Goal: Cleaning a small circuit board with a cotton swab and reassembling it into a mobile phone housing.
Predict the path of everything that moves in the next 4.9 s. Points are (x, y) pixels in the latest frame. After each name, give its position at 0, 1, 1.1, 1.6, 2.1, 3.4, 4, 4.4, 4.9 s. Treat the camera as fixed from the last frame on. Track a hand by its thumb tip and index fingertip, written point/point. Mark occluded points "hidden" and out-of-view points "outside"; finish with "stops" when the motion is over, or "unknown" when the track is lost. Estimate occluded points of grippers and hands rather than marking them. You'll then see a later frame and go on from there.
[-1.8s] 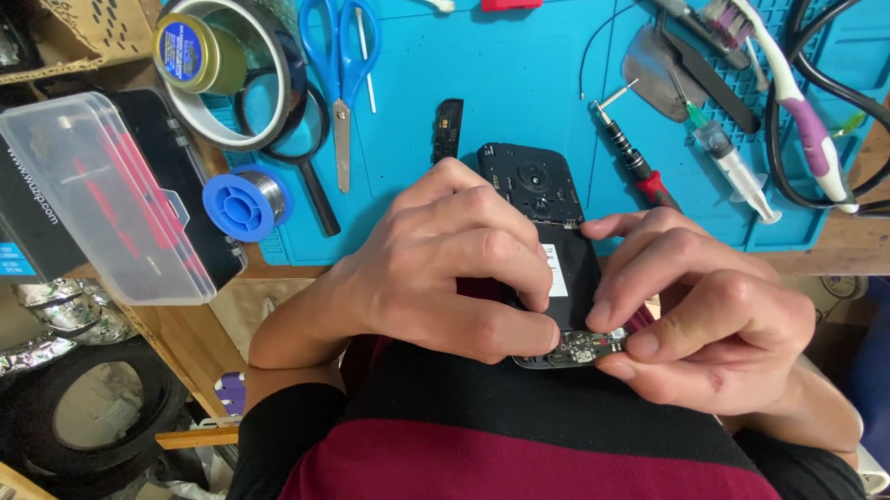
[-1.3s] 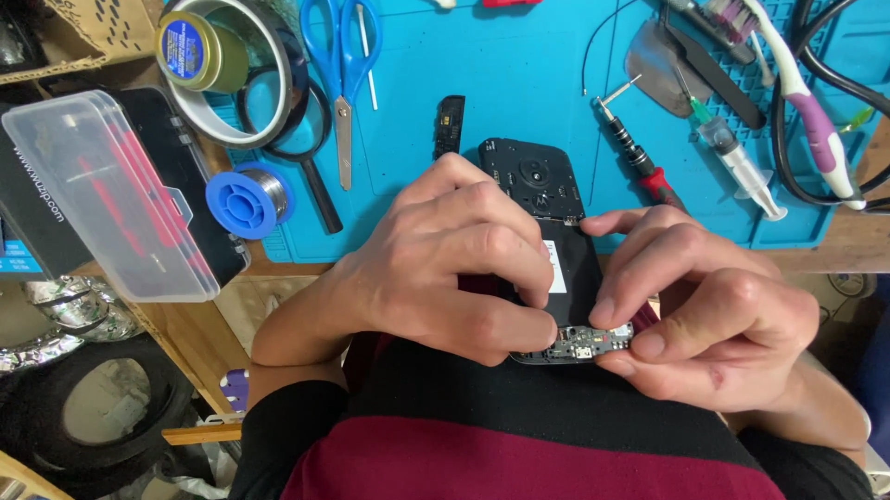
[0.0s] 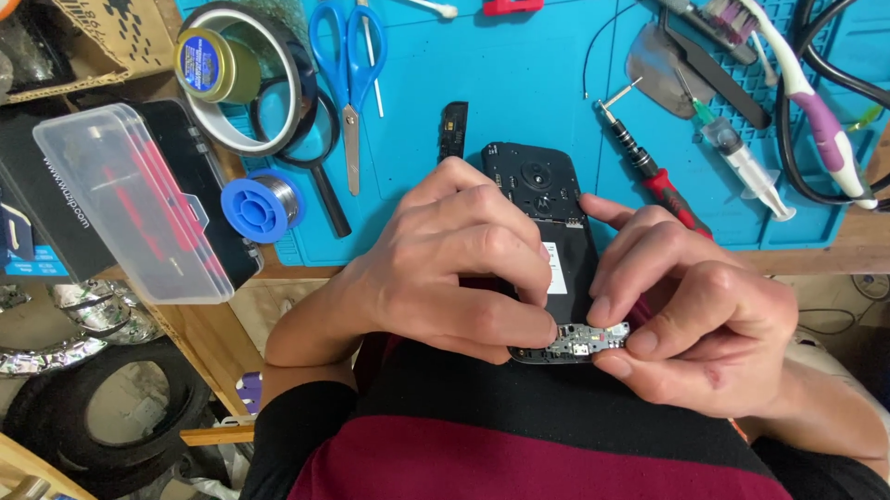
left hand: (517, 361)/(557, 330) (517, 369)/(553, 338) (520, 362)/(552, 335) (532, 345)/(548, 337) (527, 357)/(551, 338) (521, 362)/(552, 335) (513, 361)/(554, 334) (520, 360)/(552, 334) (528, 345)/(548, 337)
right hand: (601, 358)/(647, 355) (593, 367)/(633, 365) (592, 368)/(636, 366) (592, 362)/(636, 359) (592, 362)/(638, 362) (589, 364)/(638, 361) (587, 364)/(639, 364) (596, 361)/(624, 341) (596, 366)/(647, 341)

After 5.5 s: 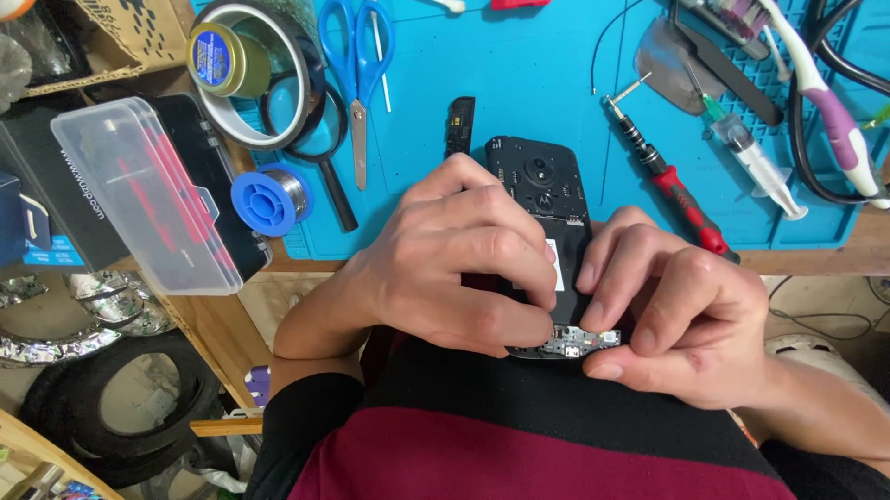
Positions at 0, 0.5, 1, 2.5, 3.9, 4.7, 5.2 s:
left hand: (532, 333)/(550, 331) (517, 354)/(548, 330) (516, 359)/(545, 329) (551, 312)/(541, 334) (542, 298)/(533, 329) (547, 315)/(554, 326) (512, 344)/(544, 316)
right hand: (592, 366)/(648, 350) (597, 359)/(655, 336) (586, 369)/(639, 344) (583, 361)/(638, 341) (590, 369)/(650, 333) (602, 336)/(654, 306) (612, 356)/(651, 334)

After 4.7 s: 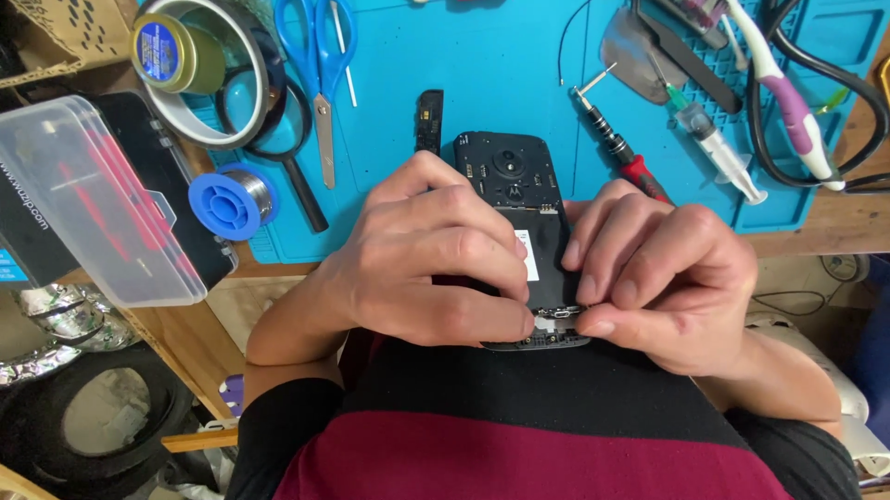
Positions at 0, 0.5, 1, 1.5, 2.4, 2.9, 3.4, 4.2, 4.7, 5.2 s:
small circuit board: (559, 315) (559, 322) (550, 330) (543, 324) (536, 329) (539, 326) stops
left hand: (527, 306)/(535, 318) (493, 338)/(524, 308) (497, 330)/(523, 302) (517, 315)/(523, 307) (515, 305)/(514, 307) (518, 290)/(522, 311) (524, 295)/(525, 310) stops
right hand: (582, 325)/(631, 293) (593, 344)/(630, 320) (592, 353)/(622, 350) (580, 353)/(563, 333) (580, 341)/(567, 321) (579, 346)/(569, 339) (579, 348)/(572, 336) (581, 348)/(570, 338) (595, 345)/(562, 332) (593, 348)/(563, 332)

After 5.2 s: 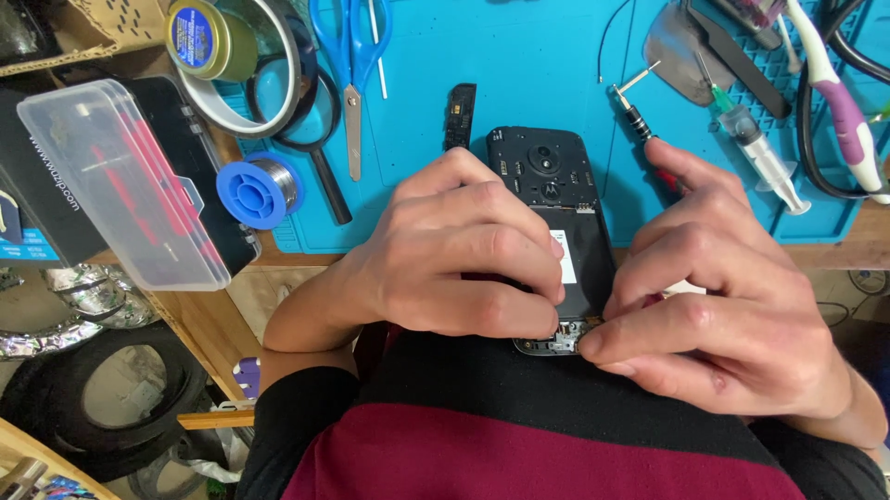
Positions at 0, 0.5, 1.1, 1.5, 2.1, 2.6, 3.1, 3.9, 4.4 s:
left hand: (545, 302)/(554, 321) (545, 302)/(553, 318) (550, 302)/(553, 318) (540, 332)/(562, 321) (538, 381)/(560, 323) (540, 374)/(566, 322) (535, 393)/(559, 326) (544, 388)/(557, 328) (566, 363)/(551, 332)
right hand: (617, 362)/(586, 342) (591, 359)/(586, 335) (595, 350)/(584, 335) (588, 344)/(585, 334) (588, 347)/(590, 336) (587, 349)/(587, 334) stops

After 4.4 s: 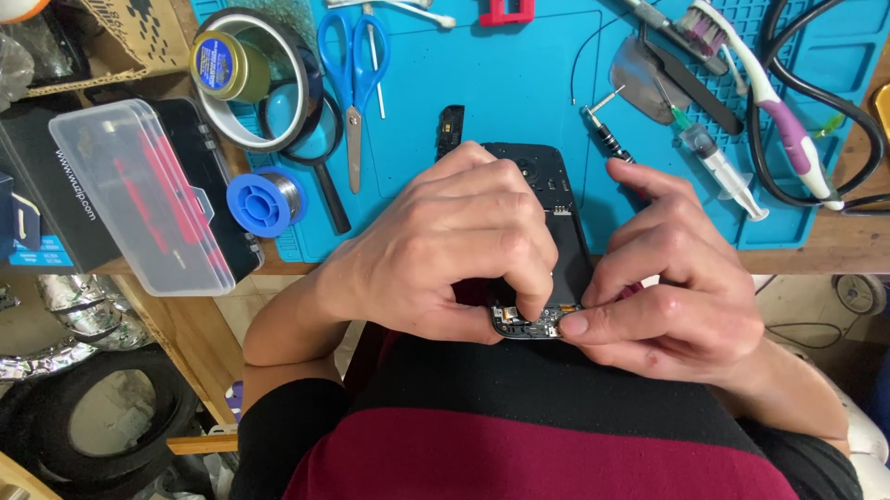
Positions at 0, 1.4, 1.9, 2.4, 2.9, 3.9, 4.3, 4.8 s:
small circuit board: (544, 324) (539, 320) hidden hidden hidden (534, 303) (542, 296) (545, 297)
black opened mobile phone: (535, 242) (524, 241) (511, 240) (509, 231) (510, 228) (526, 218) (539, 215) (536, 215)
left hand: (546, 325)/(535, 308) (479, 274)/(530, 287) (510, 282)/(533, 283) (504, 267)/(521, 268) (484, 259)/(508, 264) (516, 303)/(507, 284) (512, 303)/(505, 296) (515, 298)/(513, 294)
right hand: (571, 335)/(569, 324) (561, 333)/(562, 323) (533, 325)/(547, 328) (518, 322)/(538, 320) (512, 309)/(522, 316) (549, 311)/(556, 310) (561, 309)/(568, 307) (561, 311)/(560, 306)

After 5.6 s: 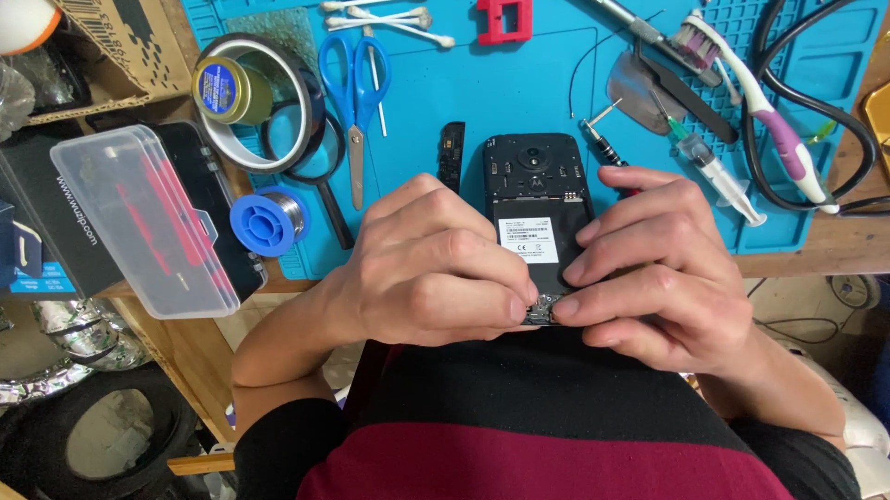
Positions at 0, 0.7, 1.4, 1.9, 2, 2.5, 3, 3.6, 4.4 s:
left hand: (522, 322)/(522, 303) (514, 306)/(517, 307) (522, 302)/(530, 318) (532, 328)/(562, 301) (544, 299)/(569, 300) (559, 272)/(604, 297) (561, 278)/(604, 296) (559, 291)/(606, 295) (557, 323)/(536, 303)
right hand: (598, 337)/(563, 305) (594, 339)/(563, 304) (594, 335)/(563, 305) (594, 336)/(561, 312) (592, 340)/(567, 314) (584, 341)/(578, 312) (585, 339)/(589, 314) (577, 341)/(584, 313) (584, 341)/(565, 313)

